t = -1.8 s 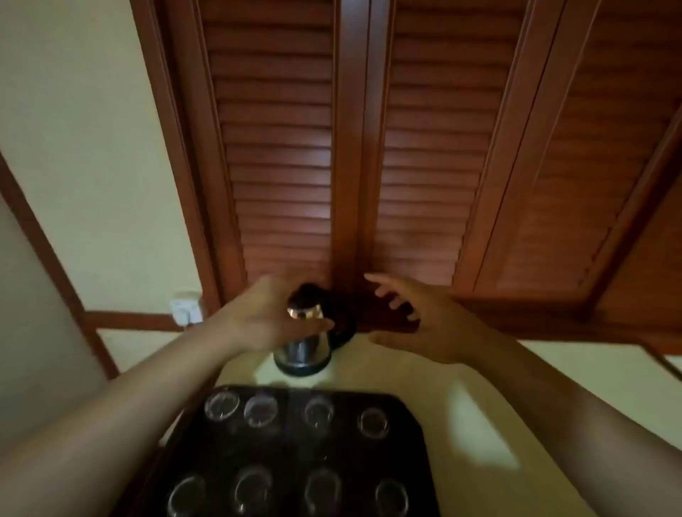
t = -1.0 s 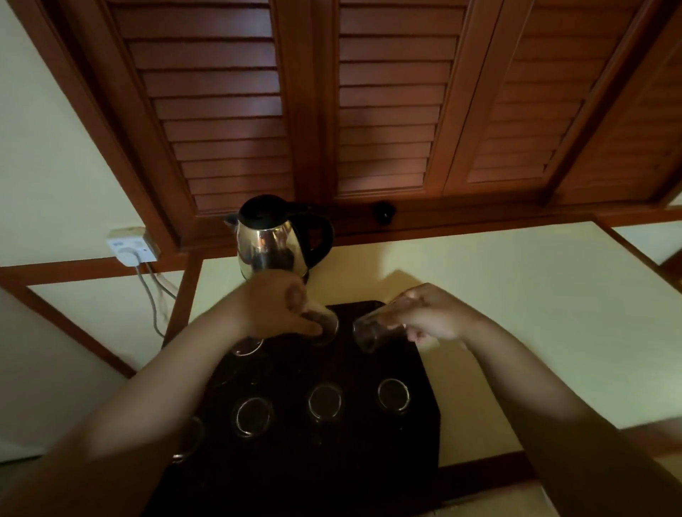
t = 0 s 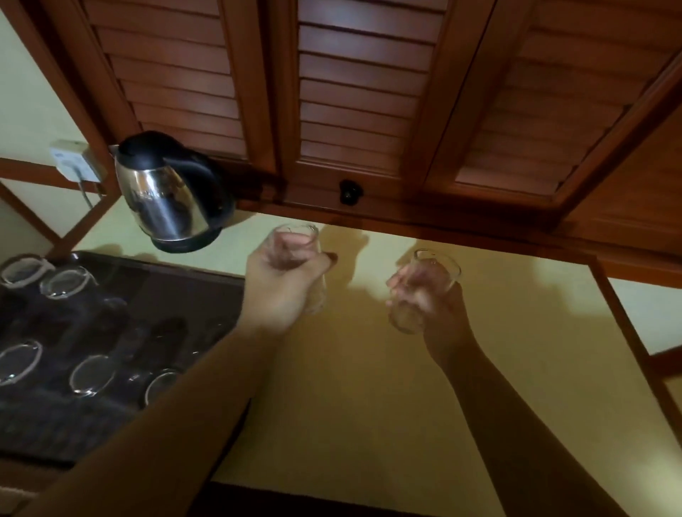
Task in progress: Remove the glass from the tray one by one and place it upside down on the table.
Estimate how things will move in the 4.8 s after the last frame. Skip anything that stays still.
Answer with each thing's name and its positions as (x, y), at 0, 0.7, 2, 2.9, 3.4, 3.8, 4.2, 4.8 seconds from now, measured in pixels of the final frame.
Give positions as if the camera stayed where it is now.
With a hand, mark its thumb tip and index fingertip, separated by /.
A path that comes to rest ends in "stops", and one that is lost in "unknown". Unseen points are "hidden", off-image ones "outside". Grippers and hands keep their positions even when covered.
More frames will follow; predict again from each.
small clear drinking glass: (300, 267) (340, 281) hidden (340, 280) stops
small clear drinking glass: hidden hidden hidden (1, 273) outside (102, 202) (432, 252) (501, 296)
small clear drinking glass: (75, 290) hidden hidden (75, 288) (165, 281) (246, 282) (519, 307) (589, 322)
left hand: (324, 264)/(314, 257) (366, 288)/(353, 270) (183, 252)/(177, 218) (28, 289)/(32, 260) (26, 231)/(79, 220) (140, 162)/(168, 182) (462, 234)/(440, 226) (531, 309)/(502, 290)
right hand: (400, 292)/(398, 288) (388, 299)/(403, 286) (244, 252)/(258, 216) (56, 285)/(106, 286) (140, 296)/(146, 280) (221, 303)/(223, 277) (484, 322)/(482, 307) (563, 327)/(566, 312)

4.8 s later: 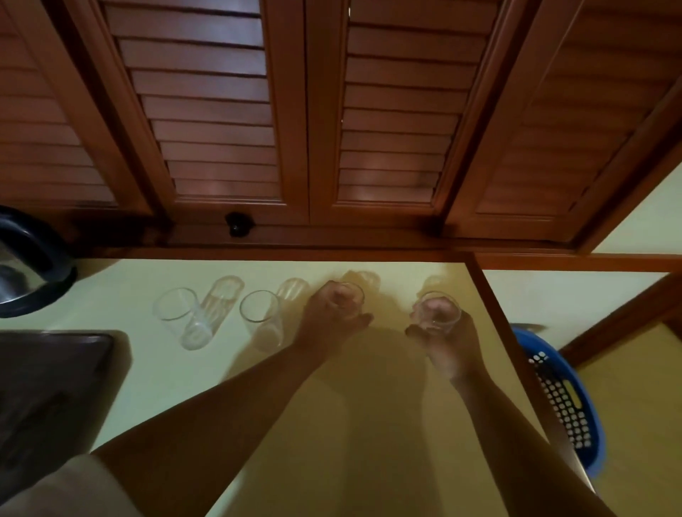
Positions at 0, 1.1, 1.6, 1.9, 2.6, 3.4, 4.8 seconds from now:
small clear drinking glass: (345, 308) (358, 316) stops
clear drinking glass: hidden hidden hidden hidden hidden outside (142, 443)
clear drinking glass: outside outside outside outside outside outside (248, 441)
left hand: (375, 317)/(354, 302) (383, 342)/(343, 270) (192, 317)/(187, 240) outside outside outside outside/(71, 414)
right hand: (408, 329)/(413, 314) (406, 326)/(452, 270) (251, 327)/(257, 266) (20, 367)/(15, 300) outside outside (97, 451)/(139, 343)

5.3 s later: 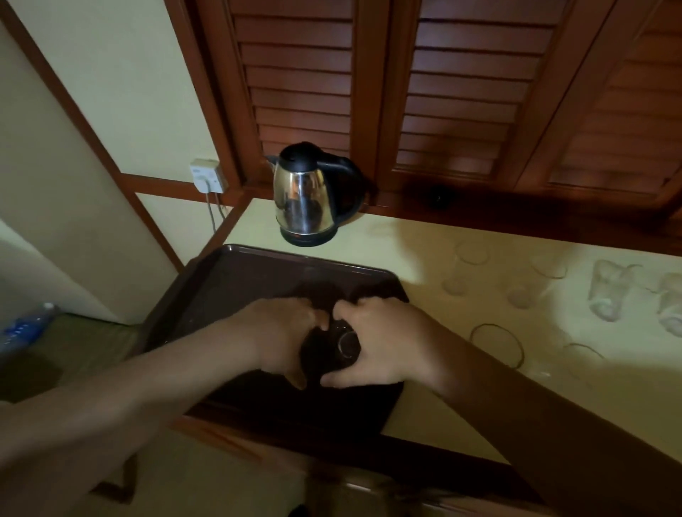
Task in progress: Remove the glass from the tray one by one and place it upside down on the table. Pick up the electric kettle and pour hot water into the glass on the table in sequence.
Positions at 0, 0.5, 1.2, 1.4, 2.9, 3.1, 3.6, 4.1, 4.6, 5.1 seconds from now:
clear drinking glass: (280, 319) (267, 305) (321, 261) (479, 283) (670, 386) outside outside hidden hidden hidden
clear drinking glass: (345, 343) (346, 333) (461, 320) (591, 320) outside outside hidden hidden hidden hidden
steel electric kettle with black handle: (305, 194) (305, 194) (305, 194) (305, 194) (305, 194) (305, 194) (305, 194) (305, 194) (308, 197) (302, 157)
left hand: (308, 385)/(333, 328) (280, 318)/(272, 305) (350, 250)/(349, 240) (535, 263)/(491, 262) outside/(674, 383) outside (676, 286)/(612, 220) (279, 195)/(255, 178) (308, 221)/(287, 177) (301, 181)/(281, 124)
right hand: (324, 382)/(339, 322) (332, 334)/(346, 329) (458, 337)/(440, 284) (564, 340)/(552, 282) outside outside outside (360, 173)/(367, 172) (347, 152)/(344, 180) (356, 113)/(348, 134)

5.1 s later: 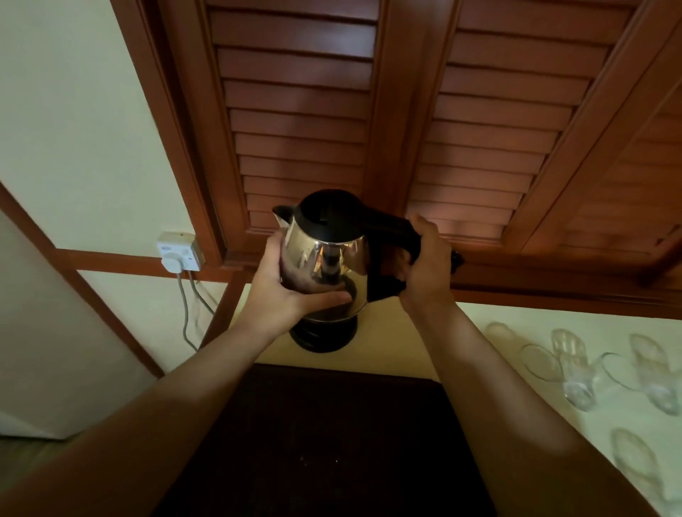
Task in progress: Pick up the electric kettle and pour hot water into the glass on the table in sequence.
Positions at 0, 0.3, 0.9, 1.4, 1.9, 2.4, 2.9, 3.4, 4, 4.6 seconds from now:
steel electric kettle with black handle: (327, 256) (384, 259) outside outside outside outside outside outside outside outside
left hand: (344, 301)/(309, 226) (400, 327)/(368, 233) outside outside outside outside outside outside outside outside
right hand: (410, 215)/(402, 241) (529, 224)/(518, 257) outside unknown

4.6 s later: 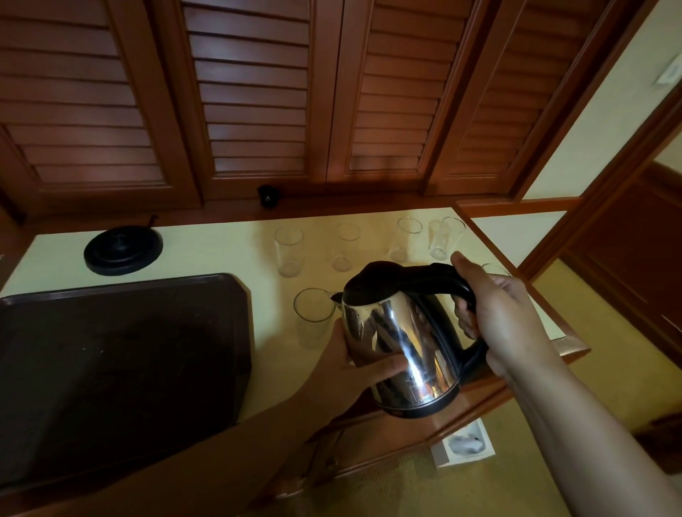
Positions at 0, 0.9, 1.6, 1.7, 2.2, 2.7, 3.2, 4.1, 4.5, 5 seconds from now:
steel electric kettle with black handle: (396, 340) (395, 331) (457, 329) (459, 330) (455, 331) (455, 334) (457, 333) (461, 336) (461, 338) (469, 329)
left hand: (400, 360)/(377, 316) (393, 367)/(372, 310) (449, 359)/(436, 308) (452, 359)/(440, 310) (458, 350)/(437, 308) (456, 355)/(438, 320) (465, 354)/(441, 318) (463, 357)/(446, 322) (461, 357)/(452, 322) (470, 363)/(449, 302)
right hand: (457, 255)/(460, 307) (474, 266)/(469, 305) (547, 263)/(533, 299) (547, 261)/(535, 304) (525, 254)/(508, 301) (524, 254)/(506, 302) (526, 254)/(508, 302) (529, 254)/(511, 306) (531, 261)/(516, 310) (574, 292)/(564, 321)

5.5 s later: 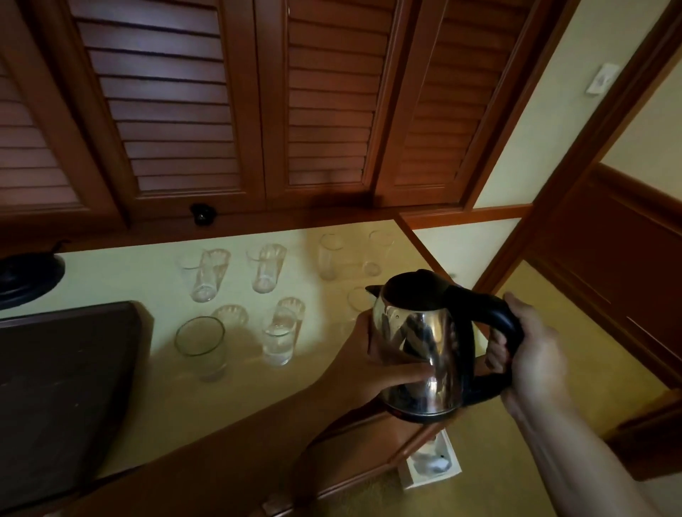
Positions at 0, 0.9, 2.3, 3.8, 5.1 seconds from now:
steel electric kettle with black handle: (418, 345) (448, 322) (450, 328) (455, 334) (510, 325)
left hand: (425, 375)/(399, 312) (455, 336)/(415, 314) (453, 331)/(422, 314) (461, 341)/(426, 317) (512, 329)/(473, 303)
right hand: (504, 297)/(495, 330) (501, 249)/(498, 288) (491, 243)/(491, 285) (509, 254)/(502, 298) (571, 265)/(569, 297)

